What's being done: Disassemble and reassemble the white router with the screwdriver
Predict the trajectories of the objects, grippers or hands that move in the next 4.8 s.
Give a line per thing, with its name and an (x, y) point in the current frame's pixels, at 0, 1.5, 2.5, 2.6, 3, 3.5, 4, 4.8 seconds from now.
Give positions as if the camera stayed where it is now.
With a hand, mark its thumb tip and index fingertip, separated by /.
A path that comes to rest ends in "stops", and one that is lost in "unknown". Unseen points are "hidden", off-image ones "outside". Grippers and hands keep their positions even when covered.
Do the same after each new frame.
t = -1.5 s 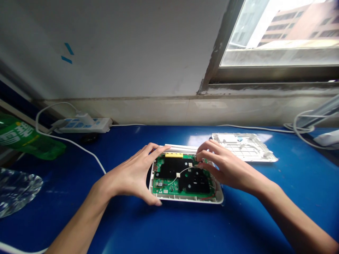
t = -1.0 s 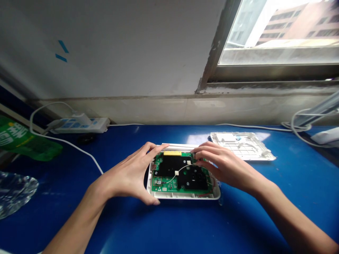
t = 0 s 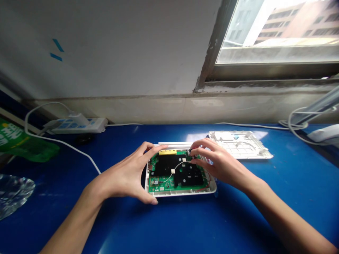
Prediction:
left hand: (155, 205)/(167, 147) (154, 206)/(167, 146) (157, 208)/(168, 146) (157, 207)/(167, 146) (151, 172)/(166, 144) (152, 171)/(168, 145) (152, 173)/(166, 149) (154, 178)/(169, 150)

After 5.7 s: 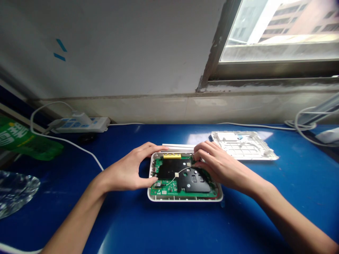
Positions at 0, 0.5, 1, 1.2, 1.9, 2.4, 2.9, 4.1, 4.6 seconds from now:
left hand: (156, 179)/(170, 150) (161, 183)/(171, 152) (163, 199)/(173, 153) (161, 199)/(173, 153) (161, 190)/(173, 153) (166, 192)/(174, 150) stops
right hand: (195, 162)/(197, 164) (197, 163)/(199, 162) (198, 165)/(199, 166) (196, 164)/(198, 166) (195, 162)/(199, 158) (197, 161)/(194, 160) (196, 159)/(198, 157) (197, 154)/(197, 154) (197, 162)/(195, 161)

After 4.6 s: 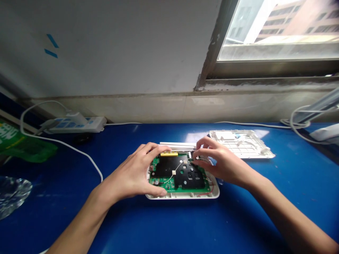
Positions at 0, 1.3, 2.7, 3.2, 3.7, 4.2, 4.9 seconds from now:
white router body with green circuit board: (182, 174) (183, 171) (182, 183) stops
white perforated router cover: (242, 144) (242, 144) (203, 161) (162, 147) (160, 147) (161, 149) (158, 153)
small blue antenna board on a wire: hidden hidden hidden hidden hidden (212, 178) (201, 148)
left hand: (165, 191)/(171, 151) (173, 176)/(174, 150) (183, 143)/(176, 127) (145, 136)/(144, 124) stops
right hand: (195, 161)/(193, 160) (223, 140)/(222, 135) (200, 151)/(201, 134) (211, 165)/(215, 166) (211, 167)/(216, 167) (210, 158)/(207, 161) (205, 155)/(205, 158)

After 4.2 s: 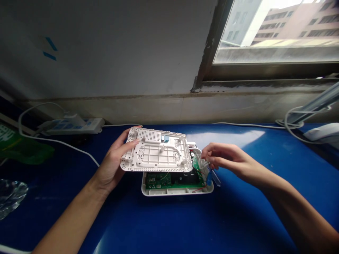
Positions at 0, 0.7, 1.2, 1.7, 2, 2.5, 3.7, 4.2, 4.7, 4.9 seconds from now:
white perforated router cover: (157, 150) (156, 153) (157, 156) (158, 156) (160, 154) (164, 163) (165, 167) (165, 164) (163, 140) (164, 139)
small blue antenna board on a wire: (209, 178) (198, 149) (189, 158) (191, 157) (191, 152) (182, 149) (181, 153) (182, 150) hidden hidden
left hand: (142, 138)/(142, 127) (141, 139)/(142, 127) (142, 139)/(144, 128) (143, 140)/(144, 128) (144, 140)/(144, 127) (149, 144)/(149, 130) (152, 147)/(152, 129) (144, 146)/(149, 125) (143, 142)/(137, 126) (146, 140)/(142, 125)
right hand: (207, 157)/(204, 161) (202, 155)/(201, 158) (199, 156)/(196, 157) (199, 159)/(194, 158) (200, 155)/(195, 155) (194, 151)/(192, 152) (193, 154)/(187, 156) (191, 152)/(188, 150) (187, 153)/(183, 140) (193, 146)/(185, 143)

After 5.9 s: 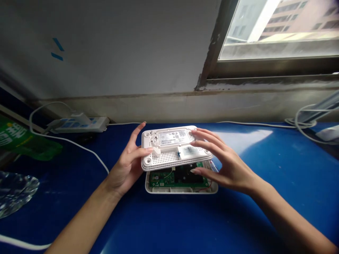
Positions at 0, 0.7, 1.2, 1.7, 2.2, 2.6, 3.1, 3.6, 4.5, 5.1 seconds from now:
white router body with green circuit board: (181, 179) (181, 179) (182, 190) (181, 191) (181, 191) (177, 188) (180, 184) (189, 187) (189, 171) (180, 183)
white perforated router cover: (176, 147) (179, 161) (181, 167) (181, 169) (181, 169) (177, 168) (180, 162) (188, 168) (188, 155) (180, 165)
screwdriver with clear handle and red collar: (223, 182) (223, 182) (223, 182) (223, 182) (223, 182) (223, 182) (223, 182) (223, 182) (223, 182) (215, 168)
left hand: (152, 148)/(144, 123) (156, 143)/(151, 128) (160, 152)/(159, 148) (160, 154)/(160, 150) (161, 152)/(155, 154) (159, 146)/(155, 148) (160, 144)/(164, 138) (162, 144)/(171, 144) (178, 166)/(174, 142) (165, 148)/(159, 139)
right hand: (195, 168)/(189, 145) (205, 186)/(195, 143) (206, 197)/(191, 150) (207, 199)/(190, 154) (204, 201)/(187, 159) (196, 195)/(184, 159) (206, 152)/(204, 136) (205, 143)/(199, 137) (202, 148)/(201, 130) (196, 176)/(192, 134)

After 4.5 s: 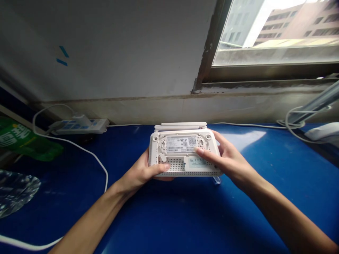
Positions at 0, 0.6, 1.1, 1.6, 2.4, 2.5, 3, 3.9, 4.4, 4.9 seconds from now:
white router body with green circuit board: (184, 168) (176, 178) (165, 179) (167, 176) (173, 177) stops
white perforated router cover: (184, 153) (176, 162) (165, 165) (167, 164) (173, 169) stops
screwdriver with clear handle and red collar: (217, 180) (210, 169) (206, 161) (210, 161) (189, 167) (188, 167) (184, 158) (186, 155) stops
left hand: (174, 163)/(171, 142) (162, 147)/(157, 140) (158, 146)/(151, 137) (158, 154)/(153, 138) (171, 161)/(172, 154) (172, 162)/(171, 158) (153, 143)/(156, 142) (165, 159)/(173, 155) (166, 160)/(176, 156) (167, 160)/(176, 156)
right hand: (196, 146)/(196, 131) (190, 172)/(188, 134) (209, 176)/(215, 170) (218, 172)/(222, 167) (200, 178)/(198, 168) (199, 177)/(197, 168) (194, 165)/(194, 158) (199, 157)/(196, 152) (196, 160)/(192, 153) (198, 156)/(194, 149)

